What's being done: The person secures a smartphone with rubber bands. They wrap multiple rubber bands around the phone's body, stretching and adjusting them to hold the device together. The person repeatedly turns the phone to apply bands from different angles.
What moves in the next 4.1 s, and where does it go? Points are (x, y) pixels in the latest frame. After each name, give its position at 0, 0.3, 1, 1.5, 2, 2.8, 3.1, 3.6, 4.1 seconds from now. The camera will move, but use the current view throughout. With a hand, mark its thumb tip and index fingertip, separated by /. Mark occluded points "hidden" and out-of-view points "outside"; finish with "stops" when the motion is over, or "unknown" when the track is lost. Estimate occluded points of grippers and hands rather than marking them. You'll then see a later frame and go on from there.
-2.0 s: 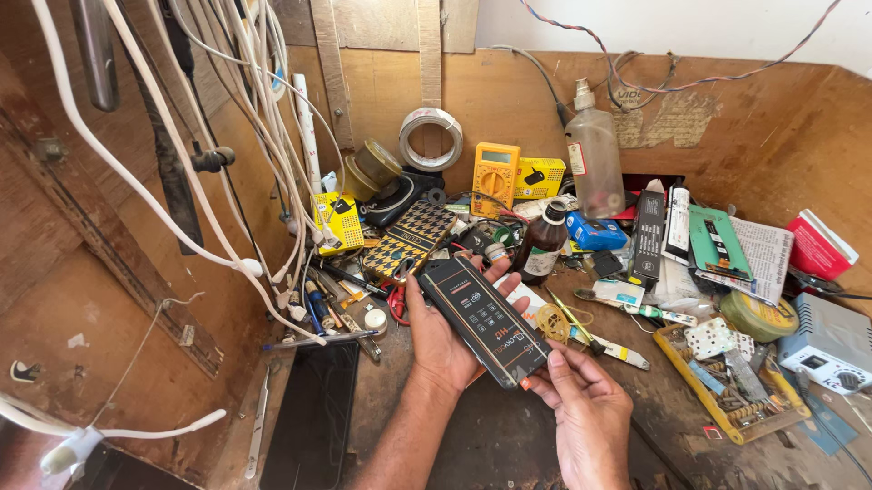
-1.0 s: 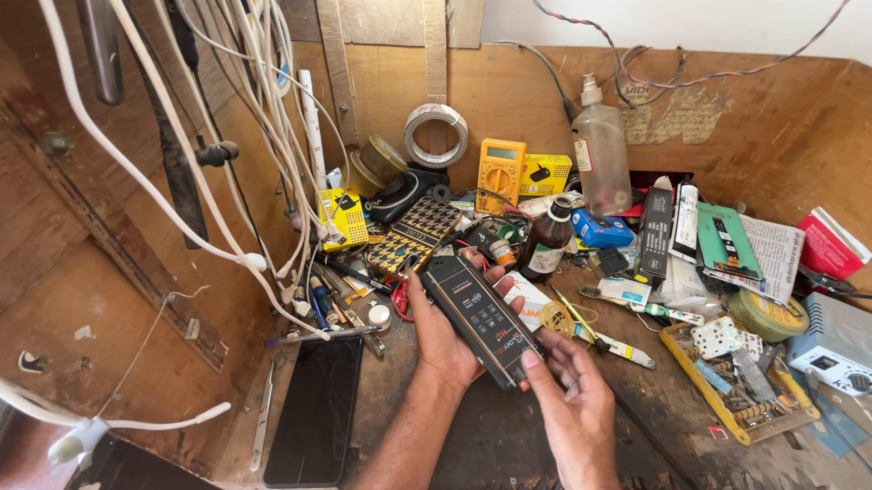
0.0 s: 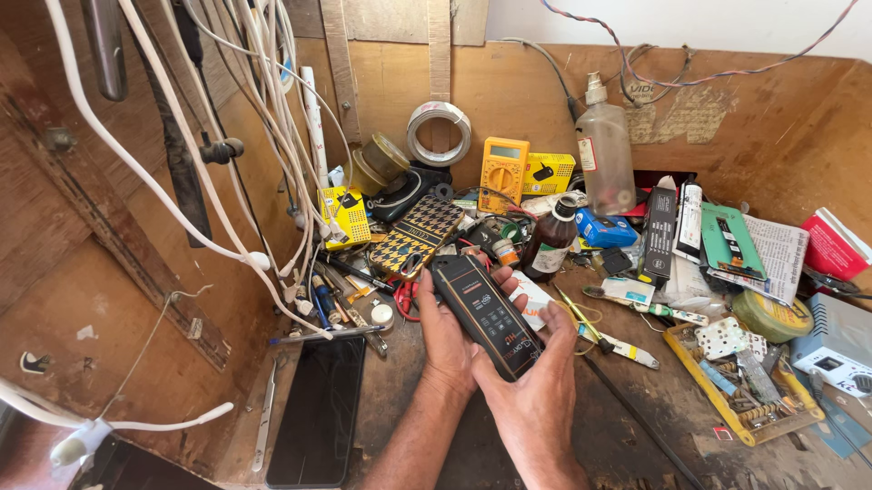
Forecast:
black smartphone with printed screen film: (486, 317) (491, 323) (489, 330) (471, 330) (470, 330) (478, 343) (480, 346) (481, 350) (492, 369)
thin yellow rubber band: hidden hidden hidden hidden hidden (550, 320) (546, 308) (557, 344) (536, 317)
left hand: (421, 273)/(484, 257) (418, 271)/(487, 252) (427, 268)/(499, 269) (454, 242)/(522, 286) (451, 241)/(522, 283) (464, 246)/(539, 291) (473, 246)/(548, 302) (526, 313)/(539, 322) (544, 370)/(546, 368)
right hand: (477, 350)/(556, 303) (548, 356)/(586, 330) (565, 350)/(541, 330) (591, 309)/(607, 311) (591, 314)/(607, 316) (545, 314)/(549, 315) (563, 286)/(552, 296) (591, 303)/(588, 316) (583, 288)/(551, 272)

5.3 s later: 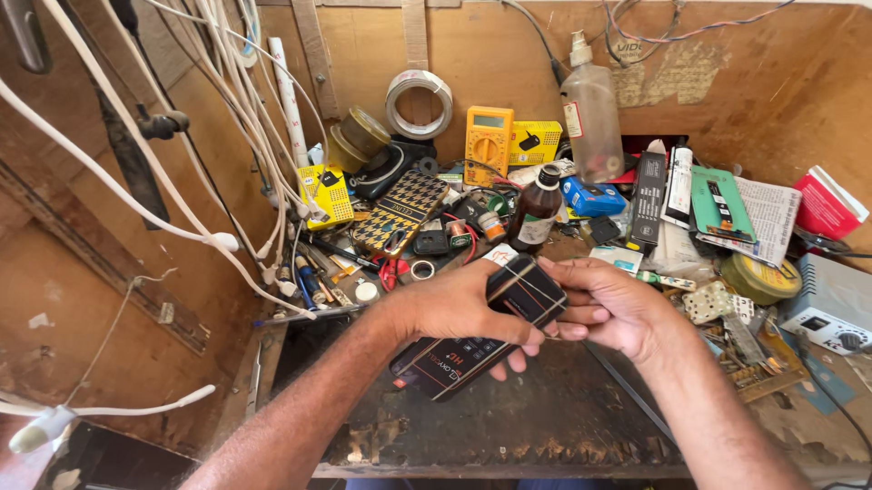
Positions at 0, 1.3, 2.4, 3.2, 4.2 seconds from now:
black smartphone with printed screen film: (477, 333) (463, 342) (478, 327) (460, 321) (468, 320)
thin yellow rubber band: (514, 279) (527, 282) (525, 289) (509, 262) (490, 258)
left hand: (535, 338)/(537, 329) (522, 346)/(514, 337) (519, 338)/(518, 326) (513, 318)/(518, 309) (504, 286)/(520, 275)
right hand: (553, 264)/(560, 285) (532, 263)/(520, 249) (538, 272)/(538, 282) (527, 292)/(525, 293) (538, 279)/(538, 259)

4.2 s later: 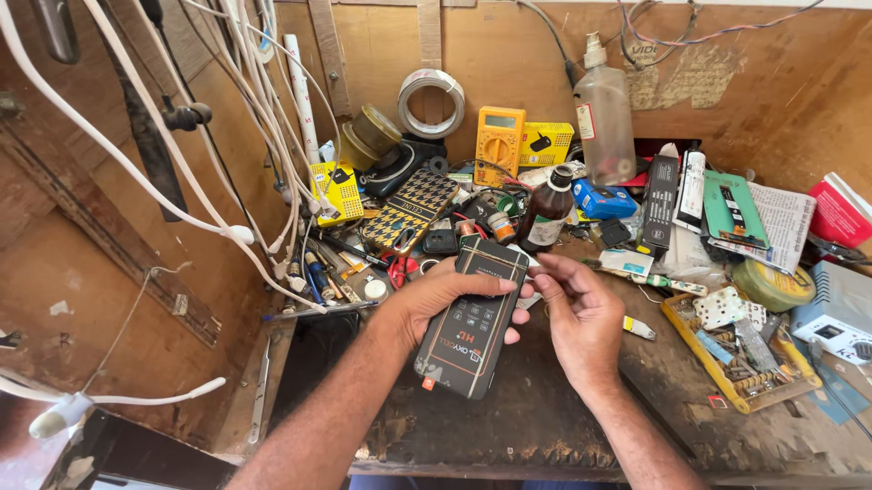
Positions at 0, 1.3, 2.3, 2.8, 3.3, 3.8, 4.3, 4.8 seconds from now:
black smartphone with printed screen film: (471, 317) (499, 282) (501, 294) (500, 288) (490, 301) (473, 287) (485, 292) (472, 280)
thin yellow rubber band: (495, 256) (477, 245) (477, 255) (477, 246) (461, 249) (470, 228) (494, 228) (474, 220)
left hand: (508, 284)/(523, 273) (434, 227)/(495, 231) (433, 265)/(424, 204) (430, 264)/(462, 250) (428, 275)/(483, 275) (433, 261)/(492, 251) (446, 252)/(517, 260) (433, 223)/(513, 246)
right hand: (541, 278)/(542, 258) (489, 340)/(534, 251) (487, 348)/(542, 251) (489, 343)/(547, 244) (493, 314)/(532, 253) (543, 285)/(521, 289) (552, 278)/(525, 292) (619, 273)/(611, 265)

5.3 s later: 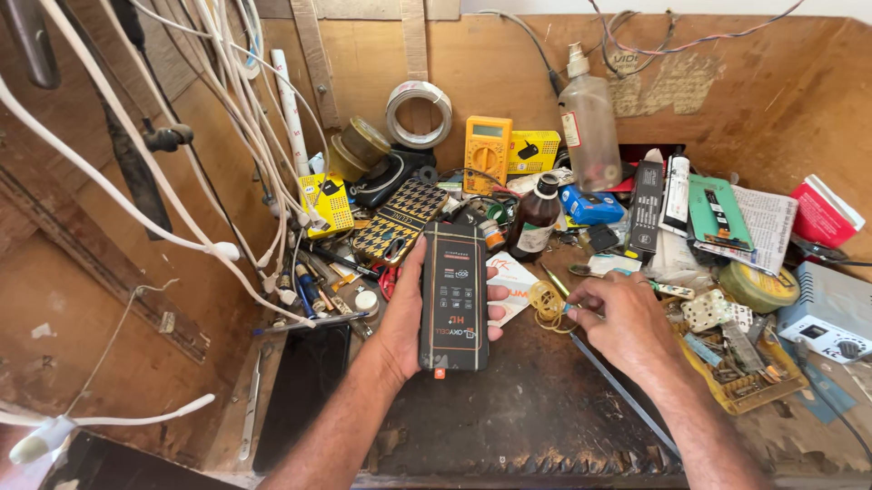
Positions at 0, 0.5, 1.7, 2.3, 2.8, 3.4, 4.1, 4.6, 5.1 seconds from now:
black smartphone with printed screen film: (454, 295) (460, 305) (466, 311) (462, 315) (485, 345) (463, 302) (497, 332) (482, 353) (481, 321)
thin yellow rubber band: (455, 235) (465, 241) (469, 249) (482, 250) (536, 301) (482, 232) (549, 308) (536, 288) (523, 269)
thin yellow rubber band: (561, 313) (568, 295) (513, 291) (535, 305) (555, 334) (527, 325) (541, 344) (518, 323) (494, 301)
left hand: (417, 237)/(493, 268) (425, 243)/(497, 259) (440, 249)/(510, 279) (470, 270)/(517, 298) (512, 373)/(507, 356) (486, 307)/(509, 280) (510, 379)/(496, 365) (525, 372)/(518, 345) (518, 345)/(519, 315)
right hand: (573, 316)/(575, 306) (580, 297)/(589, 296) (520, 295)/(523, 291) (540, 295)/(532, 299) (595, 256)/(565, 241) (623, 298)/(635, 332) (581, 269)/(561, 277) (518, 325)/(520, 332) (584, 294)/(580, 287)

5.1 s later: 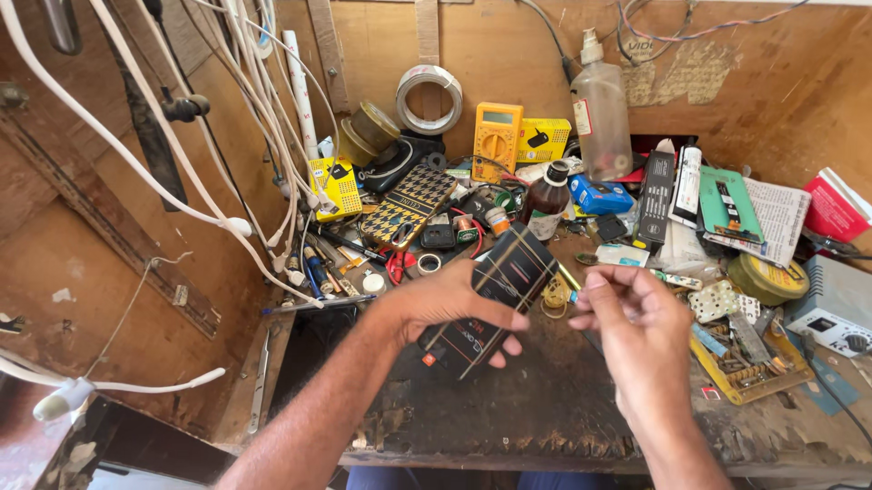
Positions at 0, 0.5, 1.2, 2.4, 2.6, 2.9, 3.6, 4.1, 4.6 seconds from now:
black smartphone with printed screen film: (486, 302) (480, 310) (494, 297) (501, 288) (501, 279) (512, 282) (529, 296) stops
thin yellow rubber band: (530, 252) (517, 258) (520, 241) (520, 227) (512, 220) (513, 224) (514, 237) stops
thin yellow rubber band: (500, 283) (496, 287) (500, 276) (512, 266) (504, 258) (512, 260) (519, 272) stops
left hand: (523, 326)/(525, 298) (491, 238)/(528, 284) (508, 339)/(495, 295) (526, 331)/(504, 295) (532, 316)/(502, 260) (538, 308)/(510, 279) (489, 271)/(496, 253) (482, 268)/(489, 257) (486, 277)/(493, 270)
right hand: (591, 277)/(586, 271) (540, 277)/(521, 287) (536, 250)/(534, 264) (541, 268)/(541, 266) (549, 284)/(530, 275) (552, 282)/(514, 286) (572, 282)/(541, 287) stops

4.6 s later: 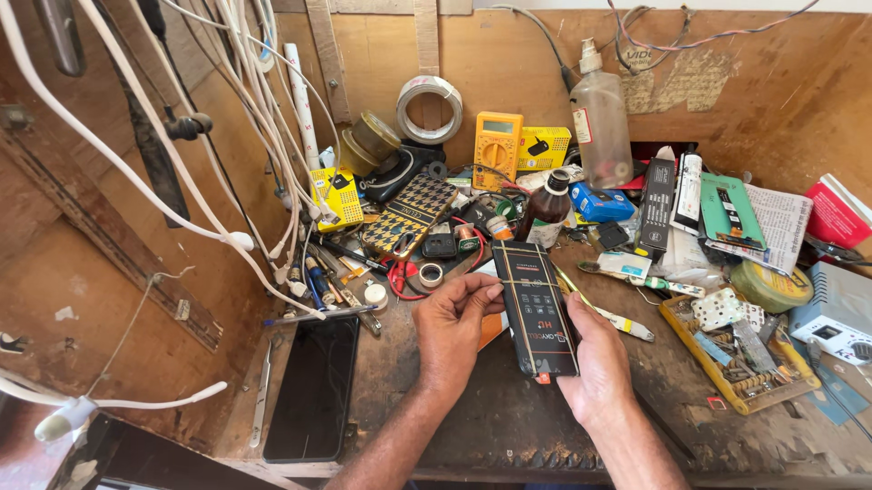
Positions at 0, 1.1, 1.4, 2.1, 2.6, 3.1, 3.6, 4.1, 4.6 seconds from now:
black smartphone with printed screen film: (535, 308) (507, 304) (507, 304) (512, 306) (514, 308) (533, 314) (543, 323) (547, 327) (546, 329)
thin yellow rubber band: (519, 250) (504, 245) (506, 246) (512, 249) (515, 250) (545, 259) (556, 264) (560, 270) (562, 272)
thin yellow rubber band: (526, 283) (507, 280) (506, 283) (512, 286) (514, 291) (535, 299) (547, 303) (551, 307) (552, 310)
left hand: (491, 288)/(498, 281) (541, 325)/(517, 285) (543, 326)/(512, 287) (548, 327)/(501, 283) (546, 334)/(502, 288) (559, 350)/(492, 269) (488, 278)/(494, 250) (494, 276)/(498, 254) (497, 283)/(496, 262)
right hand: (577, 295)/(550, 297) (550, 290)/(540, 278) (546, 292)/(541, 282) (552, 297)/(548, 288) (558, 299)/(555, 290) (593, 266)/(545, 262) (592, 277)/(544, 268) (595, 281)/(543, 272) (599, 283)/(543, 272)

